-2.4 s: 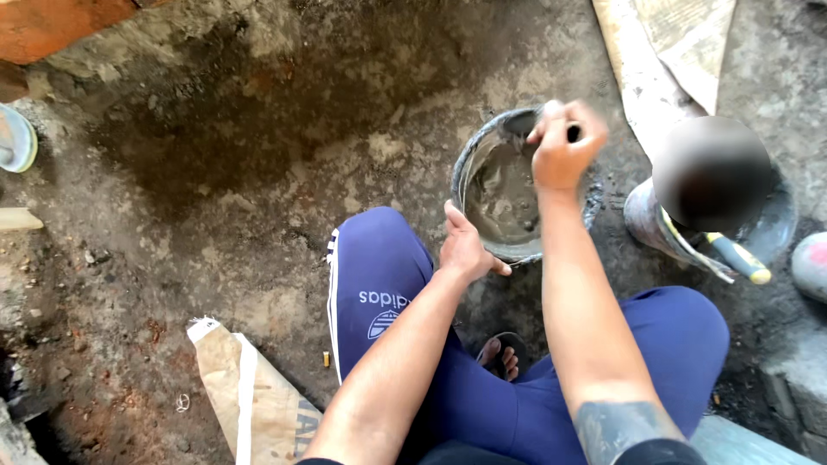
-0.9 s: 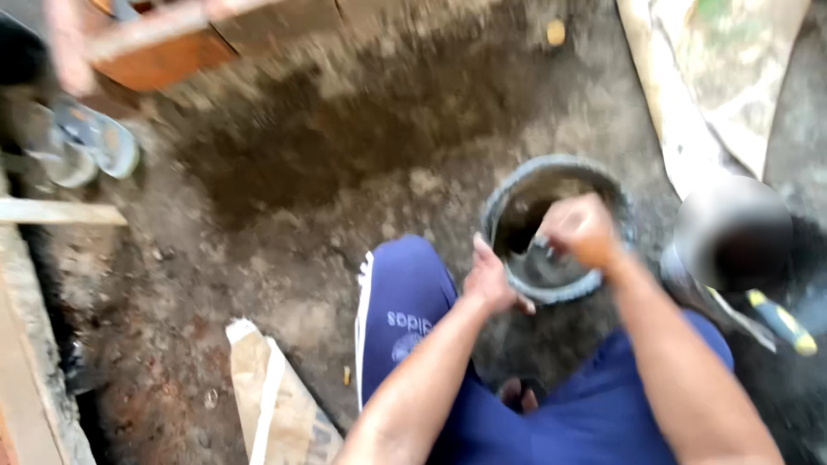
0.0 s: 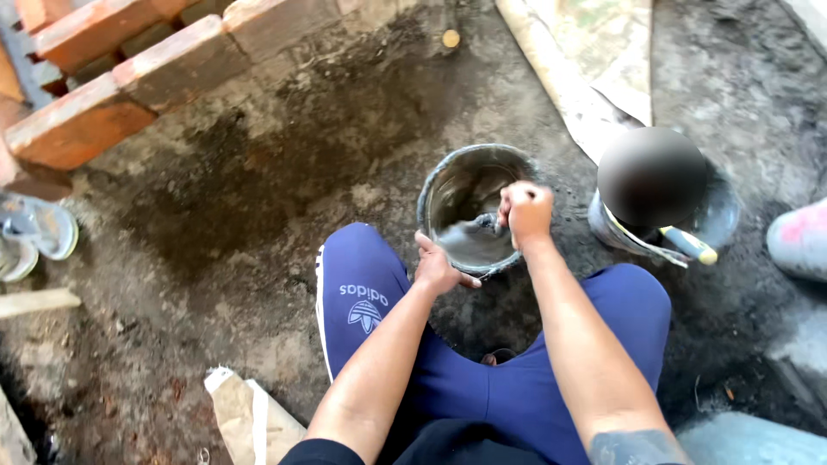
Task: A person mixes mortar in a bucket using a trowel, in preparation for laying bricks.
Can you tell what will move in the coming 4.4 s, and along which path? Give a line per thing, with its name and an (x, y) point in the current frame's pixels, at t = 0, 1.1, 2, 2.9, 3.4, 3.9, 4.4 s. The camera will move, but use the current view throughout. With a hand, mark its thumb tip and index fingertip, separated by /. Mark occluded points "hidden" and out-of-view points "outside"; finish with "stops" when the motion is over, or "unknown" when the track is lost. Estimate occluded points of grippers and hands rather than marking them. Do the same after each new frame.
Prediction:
clear plastic container: hidden hidden outside outside outside outside (624, 181)
left hand: (481, 289)/(420, 235) (402, 225)/(437, 275) (448, 246)/(410, 222) (420, 256)/(429, 242) (480, 265)/(420, 221) (489, 273)/(417, 231) (491, 273)/(425, 228)
right hand: (508, 192)/(502, 201) outside outside outside outside outside (668, 193)/(682, 151)

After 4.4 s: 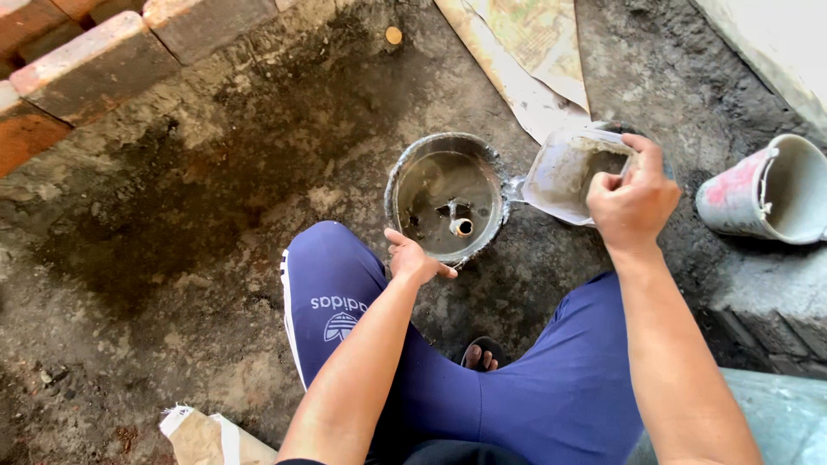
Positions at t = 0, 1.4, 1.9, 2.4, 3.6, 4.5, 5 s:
metal trowel with tubular handle: (457, 217) (457, 217) (457, 217) (449, 197) (465, 204) (448, 218) (448, 155)
left hand: (461, 277)/(389, 238) (465, 270)/(390, 234) (462, 271)/(390, 232) (460, 275)/(383, 233) (460, 276)/(385, 236) (400, 237)/(370, 223) (458, 271)/(381, 231)

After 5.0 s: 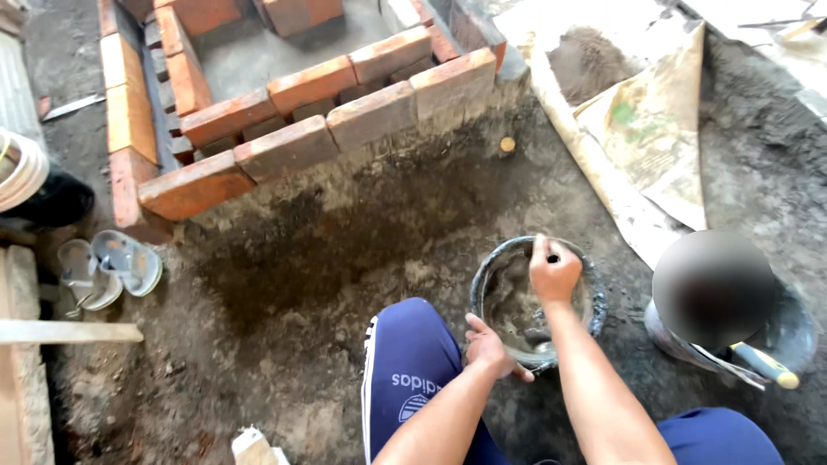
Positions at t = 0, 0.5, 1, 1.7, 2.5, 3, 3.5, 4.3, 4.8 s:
metal trowel with tubular handle: (545, 261) (549, 299) (537, 259) (534, 319) (519, 317) (510, 264) (544, 317) (525, 328) (549, 259)
left hand: (538, 379)/(465, 317) (530, 375)/(464, 314) (530, 375)/(460, 315) (528, 374)/(459, 314) (523, 371)/(455, 312) (514, 374)/(451, 315) (532, 390)/(467, 330) (474, 332)/(454, 310) (537, 377)/(470, 318)
right hand: (541, 234)/(538, 255) (562, 290)/(551, 298) (548, 240)/(531, 261) (558, 294)/(549, 314) (527, 298)/(531, 326) (517, 241)/(506, 262) (560, 297)/(549, 307) (538, 312)/(528, 333) (550, 239)/(547, 253)

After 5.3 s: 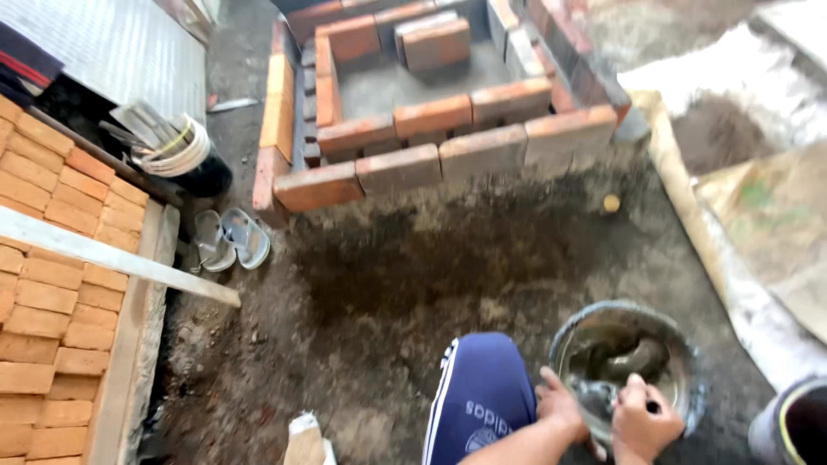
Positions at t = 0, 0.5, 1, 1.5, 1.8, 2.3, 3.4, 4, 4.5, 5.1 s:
metal trowel with tubular handle: (614, 397) (645, 347) (627, 380) (639, 368) (620, 395) (608, 337) (596, 384) (640, 346) (641, 338) (616, 379)
left hand: (598, 420)/(540, 361) (603, 444)/(538, 362) (599, 444)/(532, 361) (600, 447)/(534, 363) (601, 439)/(529, 356) (592, 441)/(529, 360) (550, 419)/(524, 358) (598, 449)/(530, 365) (597, 446)/(529, 361) (594, 442)/(527, 360)
right hand: (642, 363)/(622, 380) (651, 318)/(635, 331) (660, 358)/(649, 378) (656, 354)/(635, 362) (645, 378)/(632, 392) (611, 317)/(593, 336) (603, 366)/(599, 392) (640, 326)/(625, 348) (651, 321)/(645, 366) (640, 361)/(613, 385)

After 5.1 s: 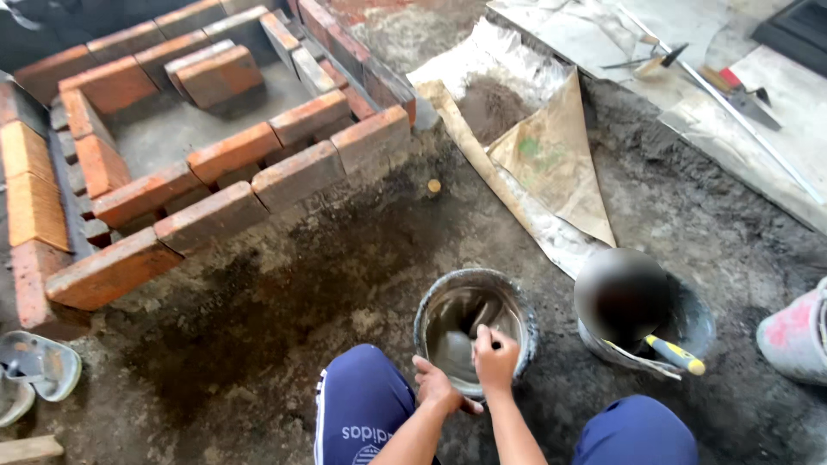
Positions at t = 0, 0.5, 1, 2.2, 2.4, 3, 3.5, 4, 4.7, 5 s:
metal trowel with tubular handle: (476, 346) (488, 302) (485, 321) (491, 322) (480, 350) (498, 360) (485, 309) (462, 344) (476, 321) (479, 346)
right hand: (487, 322)/(476, 353) (489, 282)/(482, 307) (490, 297)/(489, 328) (498, 294)/(490, 313) (496, 331)/(491, 349) (526, 336)/(522, 354) (502, 293)/(495, 314) (465, 329)/(464, 351) (480, 308)/(475, 329) (488, 328)/(484, 352)

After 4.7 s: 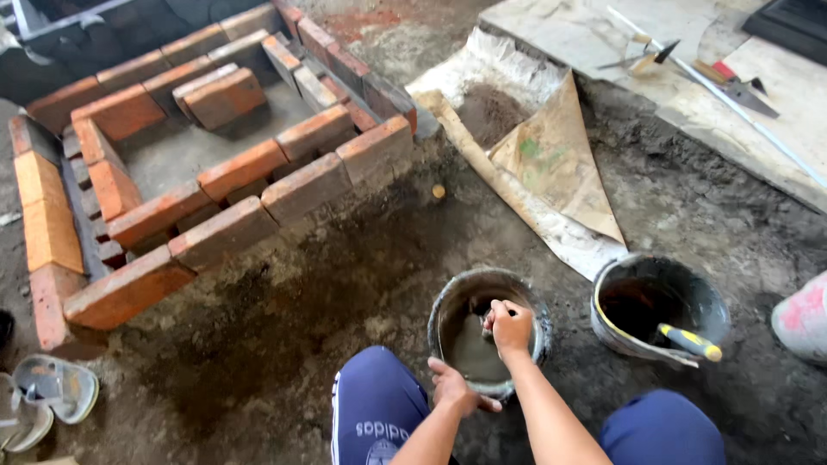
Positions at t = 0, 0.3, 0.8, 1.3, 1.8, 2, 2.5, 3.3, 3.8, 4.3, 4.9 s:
metal trowel with tubular handle: (490, 319) (495, 342) (500, 325) (491, 300) (479, 346) (481, 324) (502, 314) (504, 320) (493, 291) (468, 353) (490, 319)
left hand: (499, 407)/(424, 364) (493, 415)/(426, 370) (509, 416)/(439, 374) (505, 415)/(433, 368) (488, 407)/(427, 360) (496, 403)/(421, 358) (500, 414)/(423, 366) (507, 416)/(430, 373) (505, 409)/(429, 367) (481, 404)/(426, 363) (498, 409)/(428, 365)
right hand: (493, 306)/(489, 327) (502, 325)/(500, 348) (505, 304)/(498, 319) (496, 285)/(493, 306) (484, 330)/(480, 351) (485, 313)/(485, 337) (504, 308)/(496, 328) (502, 304)/(496, 321) (504, 272)/(504, 297) (475, 340)/(481, 361) (522, 299)/(520, 322)

